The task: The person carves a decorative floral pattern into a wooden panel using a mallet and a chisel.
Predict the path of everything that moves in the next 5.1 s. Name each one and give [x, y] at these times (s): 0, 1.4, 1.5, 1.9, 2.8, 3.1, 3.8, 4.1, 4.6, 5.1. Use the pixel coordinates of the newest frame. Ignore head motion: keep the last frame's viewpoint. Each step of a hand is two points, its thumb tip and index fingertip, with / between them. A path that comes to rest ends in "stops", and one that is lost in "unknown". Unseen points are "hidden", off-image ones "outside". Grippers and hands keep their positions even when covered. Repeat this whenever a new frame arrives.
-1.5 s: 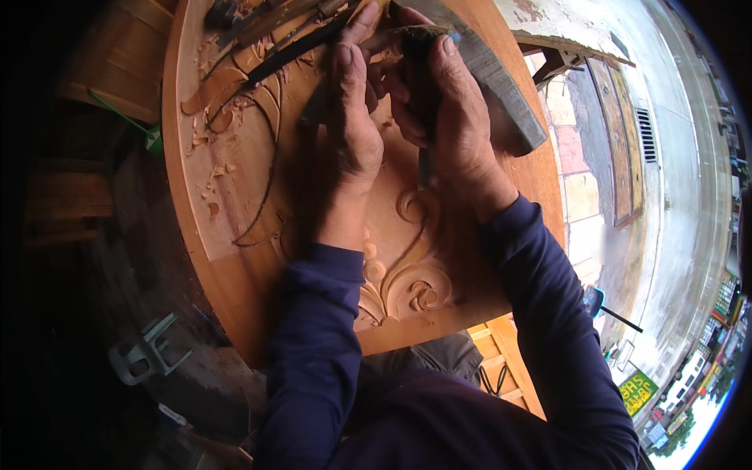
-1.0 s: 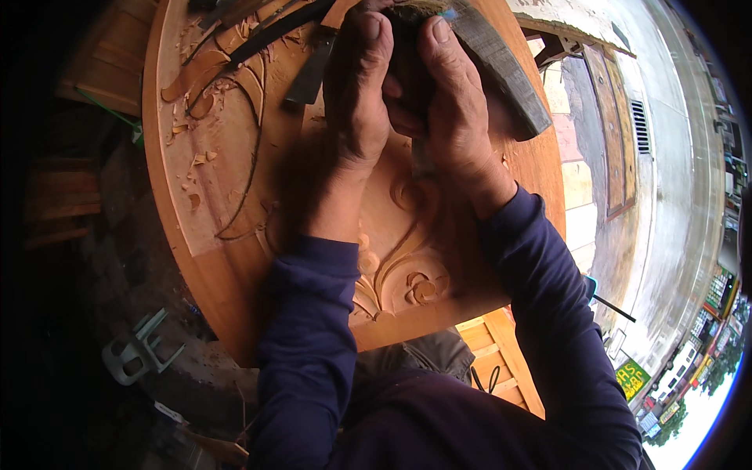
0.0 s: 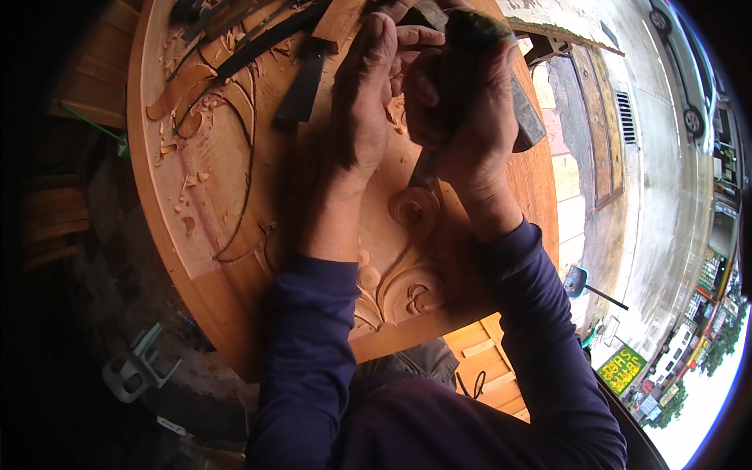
wide chisel with dark taped wooden handle: [452, 100] [424, 130] [432, 127] [460, 123] [435, 117] [439, 123] [501, 174] [492, 127] [469, 124] [512, 168]
left hand: [368, 10]/outside [345, 17]/outside [373, 21]/outside [469, 47]/[477, 34] [432, 30]/[446, 9] [442, 40]/[446, 7] [539, 138]/[553, 121] [377, 13]/[458, 5] [480, 63]/[492, 38] [479, 58]/[487, 37]
right hand: [536, 44]/[443, 34] [500, 35]/[377, 12] [482, 35]/[396, 1] [531, 86]/[453, 59] [492, 38]/[418, 31] [487, 43]/[429, 36] [580, 163]/[549, 107] [580, 88]/[504, 43] [537, 85]/[463, 52] [584, 130]/[515, 95]

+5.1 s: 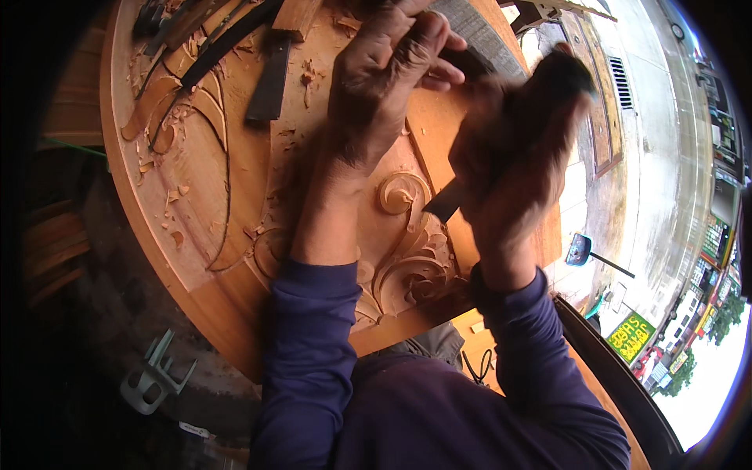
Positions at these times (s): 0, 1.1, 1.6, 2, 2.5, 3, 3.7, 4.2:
wide chisel with dark taped wooden handle: [503, 147] [426, 120] [413, 109] [429, 137] [425, 122] [441, 136] [549, 262] [494, 316]
left hand: [453, 28]/[462, 5] [414, 19]/[443, 32] [380, 5]/outside [417, 20]/[441, 39] [418, 14]/[447, 22] [468, 46]/[473, 46] outside/[391, 1] [361, 10]/[408, 13]
right hand: [581, 101]/[500, 65] [435, 60]/[457, 21] [414, 42]/outside [443, 79]/[463, 40] [436, 60]/[472, 15] [464, 81]/[485, 44] [579, 278]/[625, 254] [480, 347]/[508, 329]

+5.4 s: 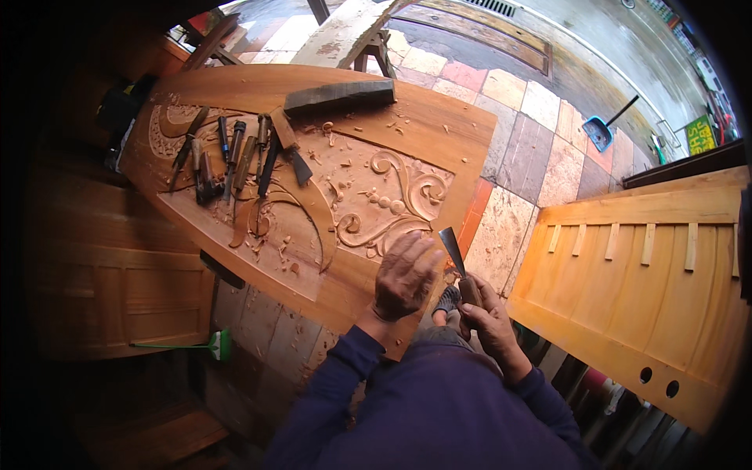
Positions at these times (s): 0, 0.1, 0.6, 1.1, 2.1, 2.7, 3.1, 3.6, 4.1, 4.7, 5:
wide chisel with dark taped wooden handle: [463, 276] [448, 274] [441, 252] [438, 245] [430, 232] [429, 241] [432, 245] [419, 241] [424, 250] [411, 241] [413, 237]
left hand: [436, 265]/[436, 244] [463, 285]/[467, 264] [470, 261]/[452, 258] [469, 246]/[456, 251] [456, 231]/[446, 237] [452, 249]/[440, 250] [458, 264]/[446, 254] [439, 247]/[430, 249] [451, 271]/[436, 258] [434, 253]/[423, 250] [441, 243]/[425, 247]
right hand: [467, 310]/[464, 279] [457, 300]/[458, 275] [453, 280]/[450, 275] [456, 274]/[453, 267] [444, 263]/[436, 258] [438, 270]/[431, 263] [449, 268]/[438, 280] [428, 262]/[419, 265] [441, 271]/[427, 279] [421, 263]/[409, 272] [457, 259]/[435, 258]

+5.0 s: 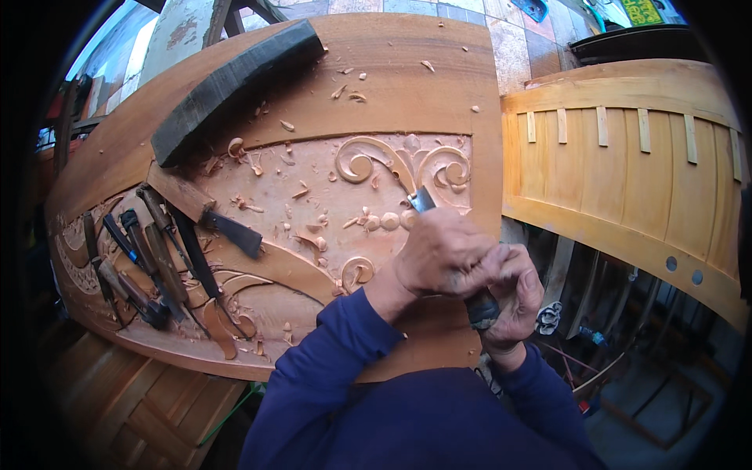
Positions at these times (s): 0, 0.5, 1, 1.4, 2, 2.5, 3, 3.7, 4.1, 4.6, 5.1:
wide chisel with dark taped wooden handle: [454, 258] [448, 256] [451, 249] [452, 245] [439, 235] [455, 246] [491, 265] [444, 256] [439, 251] [443, 239] [446, 228]
left hand: [501, 259]/[477, 267] [492, 251]/[470, 261] [497, 242]/[473, 252] [495, 228]/[472, 241] [486, 213]/[460, 233] [505, 253]/[497, 246] [376, 222]/[361, 177] [491, 263]/[467, 259] [482, 248]/[459, 247] [483, 233]/[460, 237] [482, 212]/[463, 226]
right hand: [530, 276]/[491, 272] [538, 297]/[504, 290] [541, 325]/[507, 313] [539, 303]/[506, 293] [538, 280]/[508, 273] [482, 289]/[491, 256] [504, 297]/[508, 258] [471, 282]/[457, 290] [463, 271]/[445, 255] [521, 248]/[480, 245] [551, 263]/[518, 259]

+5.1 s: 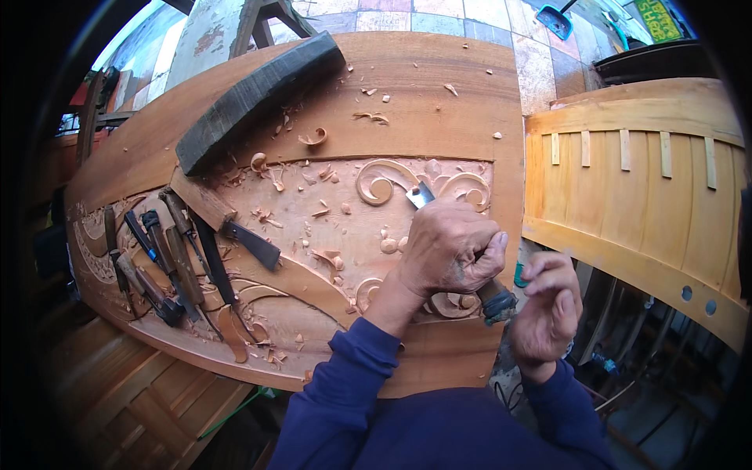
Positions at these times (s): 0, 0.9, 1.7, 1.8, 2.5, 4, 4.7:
wide chisel with dark taped wooden handle: [463, 253] [461, 228] [556, 276] [560, 275] [544, 156] [454, 247] [464, 233]
left hand: [500, 238]/[480, 251] [493, 201]/[477, 220] [596, 254]/[586, 249] [598, 255]/[589, 248] [312, 76]/[282, 45] [491, 229]/[471, 239] [491, 205]/[475, 224]
right hand: [565, 295]/[532, 288] [554, 242]/[523, 248] [598, 313]/[597, 259] [602, 315]/[601, 256] [582, 83]/[535, 52] [483, 277]/[469, 251] [547, 226]/[522, 234]

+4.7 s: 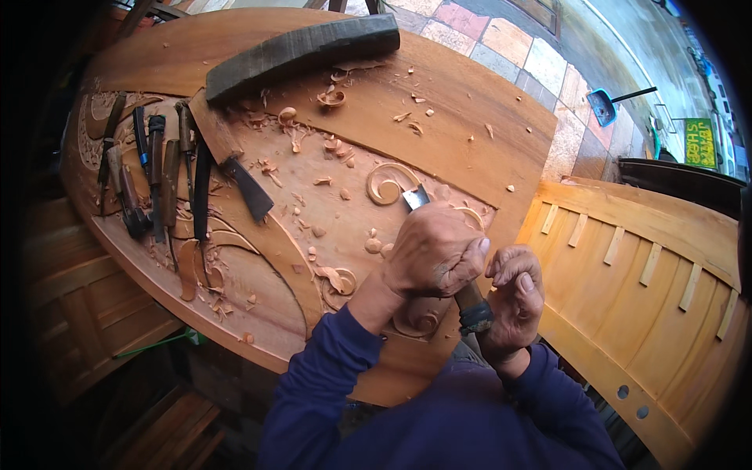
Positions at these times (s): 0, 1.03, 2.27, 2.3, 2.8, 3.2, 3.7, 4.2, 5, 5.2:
wide chisel with dark taped wooden handle: [449, 261] [451, 277] [319, 118] [315, 123] [296, 151] [304, 159] [344, 138] [310, 136] [347, 118] [403, 108]
left hand: [483, 246]/[462, 257] [487, 272]/[470, 270] [212, 140]/[231, 93] [210, 140]/[229, 88] [185, 184]/[208, 116] [207, 162]/[225, 116] [247, 115]/[269, 105] [187, 157]/[222, 107] [181, 158]/[215, 102] [176, 154]/[214, 103]
right hand: [525, 284]/[499, 282] [528, 302]/[512, 292] [263, 68]/[246, 59] [258, 73]/[237, 65] [244, 127]/[217, 114] [235, 135]/[216, 133] [288, 102]/[275, 108] [252, 79]/[228, 72] [284, 63]/[275, 57] [393, 24]/[392, 21]

